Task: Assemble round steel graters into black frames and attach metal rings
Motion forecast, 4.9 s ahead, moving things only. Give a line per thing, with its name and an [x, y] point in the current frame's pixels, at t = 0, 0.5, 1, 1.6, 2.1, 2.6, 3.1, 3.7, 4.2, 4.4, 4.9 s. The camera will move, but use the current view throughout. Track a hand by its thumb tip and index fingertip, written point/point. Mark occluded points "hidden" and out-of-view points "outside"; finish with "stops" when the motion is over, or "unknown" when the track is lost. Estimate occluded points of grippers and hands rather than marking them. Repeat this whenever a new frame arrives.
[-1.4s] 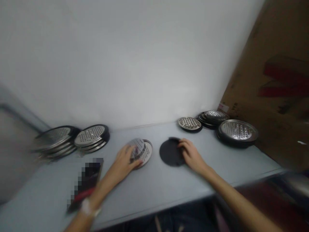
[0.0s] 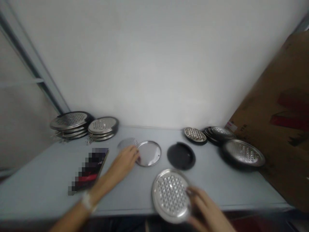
perforated steel grater lid: [172, 196] [157, 171] [158, 172] [164, 164] [147, 157] [174, 194] [158, 183] [163, 181] [160, 183] stops
flat perforated steel disc: [127, 146] [123, 149] [123, 154] [125, 156] [125, 156] [124, 157] [121, 155] [163, 179] [150, 144] [149, 144] [148, 146]
round steel tray: [148, 153] [147, 145] stops
left hand: [138, 154]/[139, 153] [127, 154]/[128, 147] [126, 157]/[126, 147] [153, 177]/[155, 174] [142, 168]/[141, 169] [132, 165]/[132, 152] [129, 158]/[127, 146] [164, 196]/[169, 172] [152, 151]/[152, 139] [153, 148]/[154, 139] [142, 137]/[143, 135]
right hand: [188, 216]/[186, 201] [168, 189]/[169, 181] [168, 190]/[168, 184] [168, 172]/[170, 166] [137, 144]/[143, 142] [185, 216]/[187, 214] [170, 206]/[171, 195] [173, 200]/[173, 194] [173, 203]/[175, 198] stops

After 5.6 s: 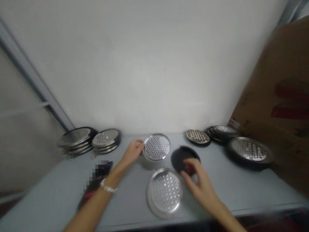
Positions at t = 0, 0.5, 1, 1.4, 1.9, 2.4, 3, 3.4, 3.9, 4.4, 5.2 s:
black plastic frame: [186, 159] [186, 159] [186, 159] [186, 159] [186, 159] [186, 159] [186, 159] [186, 159] [190, 174] [177, 197] [186, 177]
perforated steel grater lid: [165, 192] [165, 193] [155, 195] [140, 195] [167, 197] [165, 196] [166, 199] [165, 198] [162, 193] [172, 198] hidden
flat perforated steel disc: [156, 148] [183, 171] [195, 193] [172, 195] hidden hidden hidden hidden hidden hidden hidden
round steel tray: [156, 148] [183, 171] [195, 193] [172, 194] [170, 198] hidden hidden hidden hidden hidden hidden
left hand: [147, 144]/[145, 144] [162, 196]/[160, 185] [132, 222]/[147, 215] [113, 208]/[117, 201] [149, 191]/[152, 185] [148, 195]/[148, 186] [156, 221]/[156, 191] [157, 222]/[156, 193] [156, 219]/[154, 190] [165, 226]/[165, 191] [164, 184]/[167, 180]
right hand: [184, 172]/[184, 163] [189, 164]/[189, 156] [202, 183]/[202, 172] [181, 186]/[180, 172] [184, 194]/[184, 171] [177, 222]/[177, 184] [181, 221]/[178, 190] [188, 193]/[187, 176] [198, 197]/[199, 186] [185, 228]/[185, 181] [176, 156]/[183, 160]

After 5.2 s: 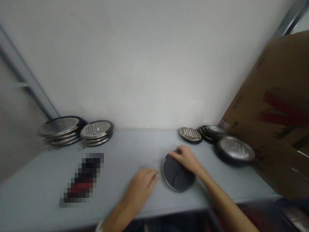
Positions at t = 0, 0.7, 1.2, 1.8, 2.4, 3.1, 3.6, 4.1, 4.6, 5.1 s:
small metal ring: [155, 161] [155, 161] [155, 161] [158, 159] [161, 158] [158, 164] [159, 165] [158, 165] [163, 164] [165, 160]
small metal clip: [143, 166] [143, 165] hidden hidden [156, 160] [158, 164] [158, 164] [155, 165] [161, 165] [164, 163]
left hand: [156, 178]/[159, 175] [142, 167]/[144, 166] [140, 169]/[149, 165] [163, 156]/[163, 156] [158, 163]/[156, 161] [161, 161]/[157, 161] [160, 162]/[155, 162] [155, 159]/[154, 161] [162, 164]/[163, 163] [165, 167]/[167, 170]
right hand: [169, 152]/[176, 156] [165, 163]/[165, 161] [166, 168]/[165, 168] [169, 159]/[165, 160] [166, 161]/[162, 163] [162, 169]/[158, 171] [163, 169]/[158, 173] [160, 162]/[158, 171] [163, 162]/[161, 163] [165, 163]/[162, 169]

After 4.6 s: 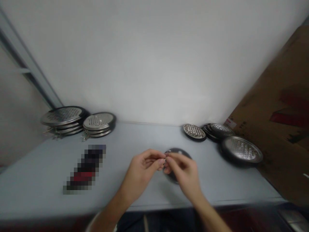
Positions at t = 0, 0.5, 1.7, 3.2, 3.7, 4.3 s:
left hand: [165, 161]/[166, 159] [168, 164]/[170, 167] [160, 164]/[164, 169] [167, 165]/[168, 159] [166, 163]/[166, 159] [177, 176]/[178, 179]
right hand: [166, 158]/[163, 159] [168, 159]/[165, 165] [169, 165]/[162, 164] [169, 161]/[166, 166] [169, 161]/[164, 164] [175, 180]/[174, 170]

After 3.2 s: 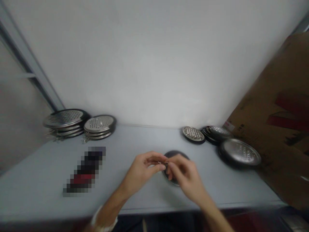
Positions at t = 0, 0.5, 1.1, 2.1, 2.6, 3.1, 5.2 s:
black plastic frame: [177, 166] [177, 166] [177, 166] [177, 166] [177, 166] [180, 163] [103, 119]
small metal ring: [165, 164] [164, 163] hidden [177, 176] [176, 173] [179, 174] hidden
small metal clip: [163, 164] [163, 163] hidden [176, 176] hidden hidden hidden
left hand: [166, 167]/[167, 161] [166, 165]/[165, 161] [177, 178]/[177, 181] [172, 174]/[174, 181] [174, 173]/[174, 178] [177, 174]/[178, 179] [94, 123]/[81, 121]
right hand: [168, 162]/[165, 168] [168, 163]/[163, 166] [174, 182]/[173, 172] [180, 180]/[177, 184] [181, 177]/[177, 180] [183, 177]/[179, 179] [197, 150]/[198, 142]

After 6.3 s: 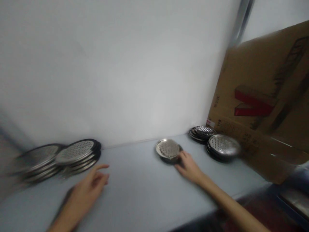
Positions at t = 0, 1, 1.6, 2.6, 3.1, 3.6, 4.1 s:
black plastic frame: [170, 152] [171, 201] [179, 175] [182, 172] stops
perforated steel grater lid: [168, 148] [128, 183] [124, 181] [124, 181] [124, 181] [125, 179] [128, 165]
round steel tray: hidden [165, 200] [150, 199] stops
flat perforated steel disc: hidden [127, 183] [122, 182] [148, 192] [153, 197] stops
left hand: [111, 174]/[106, 168] [122, 186]/[121, 177] [135, 206]/[134, 195] [147, 207]/[151, 190] [152, 210]/[155, 191] [122, 197]/[124, 200] [118, 163]/[117, 165]
right hand: [177, 165]/[176, 160] [179, 226]/[180, 205] [188, 172]/[186, 174] [175, 198]/[170, 196] [174, 204]/[168, 201] stops

